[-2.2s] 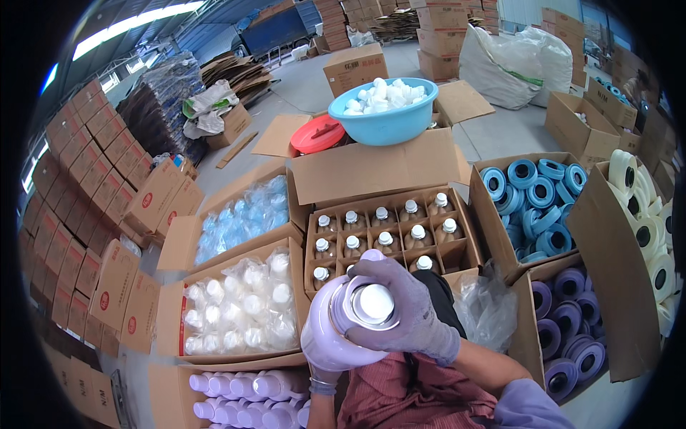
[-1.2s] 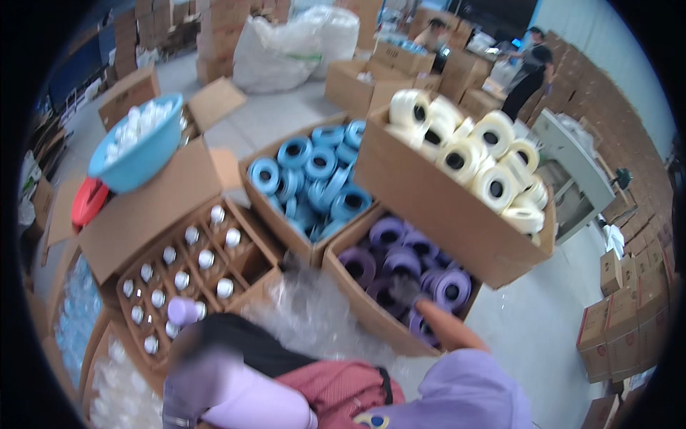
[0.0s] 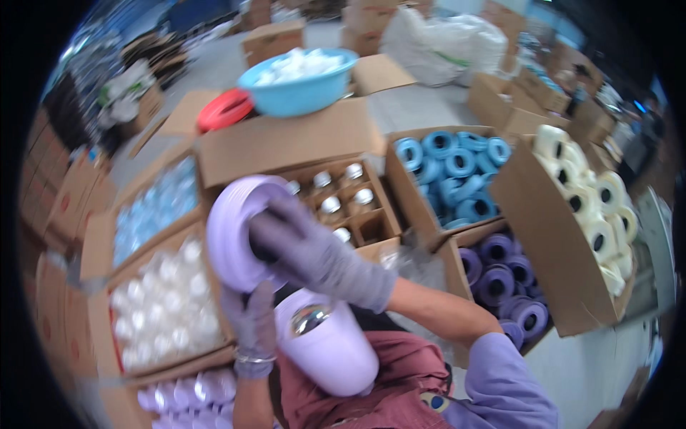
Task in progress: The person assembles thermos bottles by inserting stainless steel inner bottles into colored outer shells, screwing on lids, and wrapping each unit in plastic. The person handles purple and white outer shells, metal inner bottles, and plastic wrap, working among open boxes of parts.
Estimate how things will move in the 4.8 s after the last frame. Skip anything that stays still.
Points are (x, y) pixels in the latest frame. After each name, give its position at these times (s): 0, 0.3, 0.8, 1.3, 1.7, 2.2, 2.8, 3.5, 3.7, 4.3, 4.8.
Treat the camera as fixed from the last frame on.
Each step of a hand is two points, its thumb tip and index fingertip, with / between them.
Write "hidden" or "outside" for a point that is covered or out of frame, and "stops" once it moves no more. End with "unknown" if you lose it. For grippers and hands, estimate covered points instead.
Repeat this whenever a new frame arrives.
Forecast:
purple thermos shell: (330, 345) (322, 356) (333, 364) (338, 370) (395, 359) (359, 339) (333, 332) (227, 285) (183, 292) (217, 335) (224, 321)
purple screw-on base ring: (251, 233) (267, 268) (297, 317) (300, 323) (436, 325) (411, 299) (379, 283) (260, 232) (153, 240) (181, 298) (200, 279)
red plastic dish: (226, 110) (226, 110) (226, 110) (226, 110) (226, 110) (226, 110) (226, 110) (226, 110) (226, 110) (211, 179) (237, 225)
red-handled pronged tool: (222, 108) (222, 108) (222, 108) (222, 108) (222, 108) (222, 108) (222, 108) (222, 108) (222, 108) (204, 177) (233, 226)
left hand: (262, 275)/(243, 253) (287, 323)/(250, 265) (296, 370)/(293, 313) (291, 320)/(284, 294) (351, 383)/(347, 360) (321, 347)/(322, 334) (277, 329)/(281, 315) (182, 307)/(184, 297) (171, 318)/(169, 303) (200, 353)/(196, 340) (198, 340)/(200, 325)
right hand: (270, 266)/(250, 221) (282, 251)/(273, 262) (311, 293)/(298, 288) (341, 342)/(313, 325) (415, 312)/(412, 289) (407, 282)/(385, 268) (365, 266)/(347, 237) (247, 211)/(240, 201) (227, 157)/(230, 142) (249, 194)/(247, 189) (246, 226)/(236, 220)

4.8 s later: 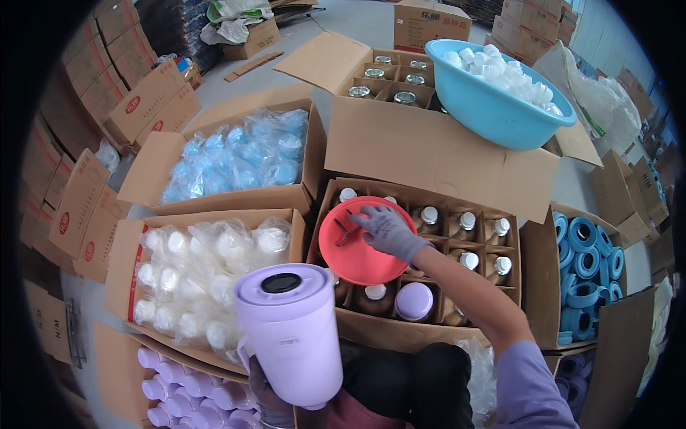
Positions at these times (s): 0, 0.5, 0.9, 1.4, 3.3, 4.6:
purple thermos shell: (294, 343) (313, 385) (313, 403) (291, 335) outside outside
purple screw-on base ring: (283, 287) (347, 346) (371, 383) (299, 262) hidden hidden
red-handled pronged tool: (348, 231) (389, 330) outside (381, 230) stops
clear plastic bag: (260, 345) (260, 345) (260, 345) hidden (250, 345) (406, 356)
left hand: (254, 362)/(263, 342) (271, 355)/(289, 352) (297, 365)/(313, 348) (252, 355)/(250, 339) (253, 314)/(243, 300) outside
right hand: (364, 237)/(355, 224) (391, 334)/(371, 323) (415, 406)/(401, 409) (373, 235)/(378, 238) (405, 362)/(398, 340) outside

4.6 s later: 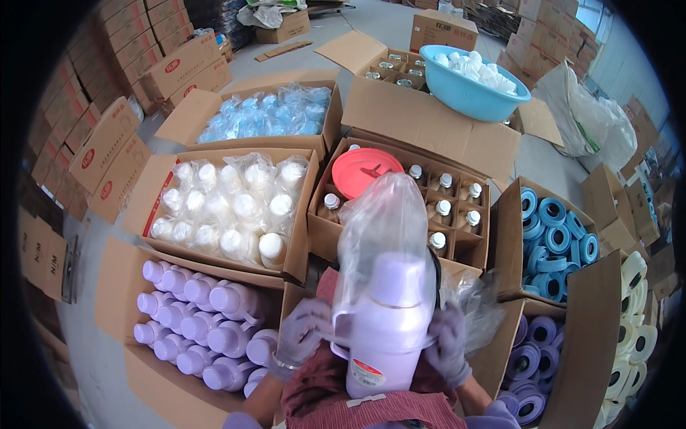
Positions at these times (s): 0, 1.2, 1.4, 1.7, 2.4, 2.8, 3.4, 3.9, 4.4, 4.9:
purple thermos shell: (386, 338) (232, 327) (205, 314) (183, 274) (266, 252) stops
purple cup cap: (398, 279) (181, 339) (154, 336) (136, 300) (265, 244) stops
clear plastic bag: (384, 231) (219, 331) (196, 318) (174, 280) (265, 251) stops
white thermos shell: (272, 253) (272, 253) (274, 257) (271, 251) (385, 162) (353, 202) (356, 330) (368, 329) (368, 329) (311, 351)
white cup cap: (271, 246) (271, 246) (271, 247) (268, 239) (450, 197) (444, 229) (376, 161) stops
steel inner bottle with white stopper: hidden hidden hidden hidden hidden hidden (422, 245) (443, 212) (378, 257) (373, 360)
left hand: (321, 335)/(328, 330) (234, 358)/(228, 351) (214, 353)/(213, 347) (190, 315)/(193, 313) (245, 225)/(251, 211) (290, 170)/(304, 169) (340, 292)/(352, 295) (392, 191)/(405, 204) (377, 258)/(370, 214) (290, 338)/(284, 313)
right hand: (424, 339)/(430, 330) (300, 259)/(296, 251) (282, 252)/(271, 241) (277, 246)/(259, 232) (463, 189)/(449, 181) (439, 256)/(465, 209) (407, 224)/(415, 210) (448, 221)/(458, 194) (438, 334)/(449, 299) (402, 374)/(391, 315)

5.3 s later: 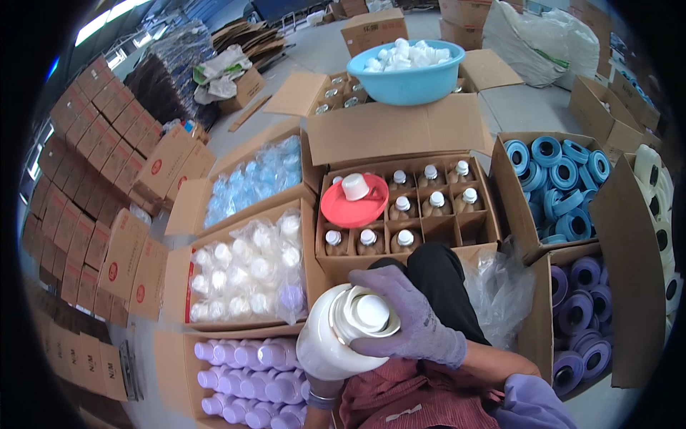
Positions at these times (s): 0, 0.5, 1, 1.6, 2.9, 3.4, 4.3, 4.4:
white thermos shell: (338, 335) (347, 331) (388, 332) (409, 322) (403, 341) (403, 347) (403, 358) (405, 361)
steel inner bottle with white stopper: (370, 312) (391, 326) (372, 300) hidden (399, 314) (404, 317) hidden hidden
cream screw-on base ring: hidden hidden hidden (669, 242) (379, 220) (395, 263) (396, 308) (401, 313)
left hand: (340, 345)/(331, 328) (330, 320)/(321, 305) (376, 306)/(369, 281) (404, 287)/(397, 281) (364, 252)/(362, 225) (393, 318)/(385, 255) (370, 299)/(376, 276) (382, 298)/(388, 277)
right hand: (354, 345)/(355, 279) (377, 352)/(381, 288) (499, 322)/(499, 301) unknown

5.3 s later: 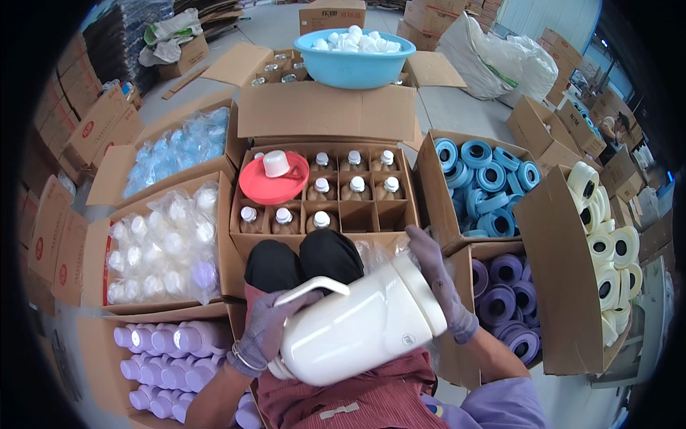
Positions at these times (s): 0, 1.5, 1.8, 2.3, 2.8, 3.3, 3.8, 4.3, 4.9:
red-handled pronged tool: (295, 172) (295, 172) (295, 172) (295, 172) (295, 172) (283, 177) (256, 190) (293, 250) (295, 176)
white thermos shell: (352, 327) (231, 236) (218, 247) (208, 207) (207, 189) (184, 204) (230, 288) (252, 298) (323, 316)
white cup cap: (275, 163) (275, 163) (275, 163) (276, 166) (250, 200) (236, 242) hidden hidden (298, 249)
cream screw-on base ring: (420, 293) (268, 202) (221, 189) (196, 153) (177, 157) (156, 157) (244, 239) (291, 262) hidden
left hand: (312, 314)/(319, 299) (188, 255)/(193, 245) (180, 247)/(186, 239) (201, 220)/(195, 213) (217, 209)/(216, 200) (193, 233)/(198, 221) (185, 258)/(199, 255) (204, 268)/(215, 263) (312, 314)/(322, 298)
right hand: (421, 270)/(403, 243) (251, 176)/(241, 179) (234, 157)/(225, 147) (271, 170)/(269, 152) (247, 225)/(240, 194) (271, 188)/(280, 189) (250, 190)/(241, 186) (282, 250)/(276, 239) (299, 181)/(301, 172)

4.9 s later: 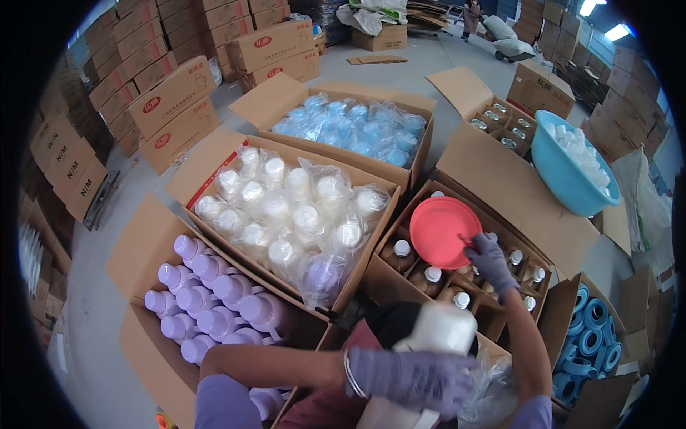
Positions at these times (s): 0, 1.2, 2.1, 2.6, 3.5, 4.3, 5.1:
red-handled pronged tool: (467, 242) (450, 256) stops
white thermos shell: (413, 391) (417, 393) (417, 393) (417, 393) (381, 397) (301, 325) hidden
white cup cap: (443, 327) (441, 348) (441, 348) (441, 348) (366, 324) (303, 308) hidden
clear plastic bag: (347, 236) (418, 153) (414, 318) (457, 340) (362, 381) (289, 315) hidden
purple thermos shell with cap: (283, 370) (283, 370) (283, 370) (283, 370) (283, 370) (283, 370) (310, 369)
left hand: (431, 408)/(449, 400) (384, 92)/(404, 86) (393, 391)/(406, 376) outside (323, 399)/(323, 375) (274, 341)/(268, 325) outside
right hand: (471, 253)/(477, 245) (397, 265)/(421, 215) (464, 383)/(487, 360) outside outside (326, 362)/(321, 346) (390, 306)/(365, 303)

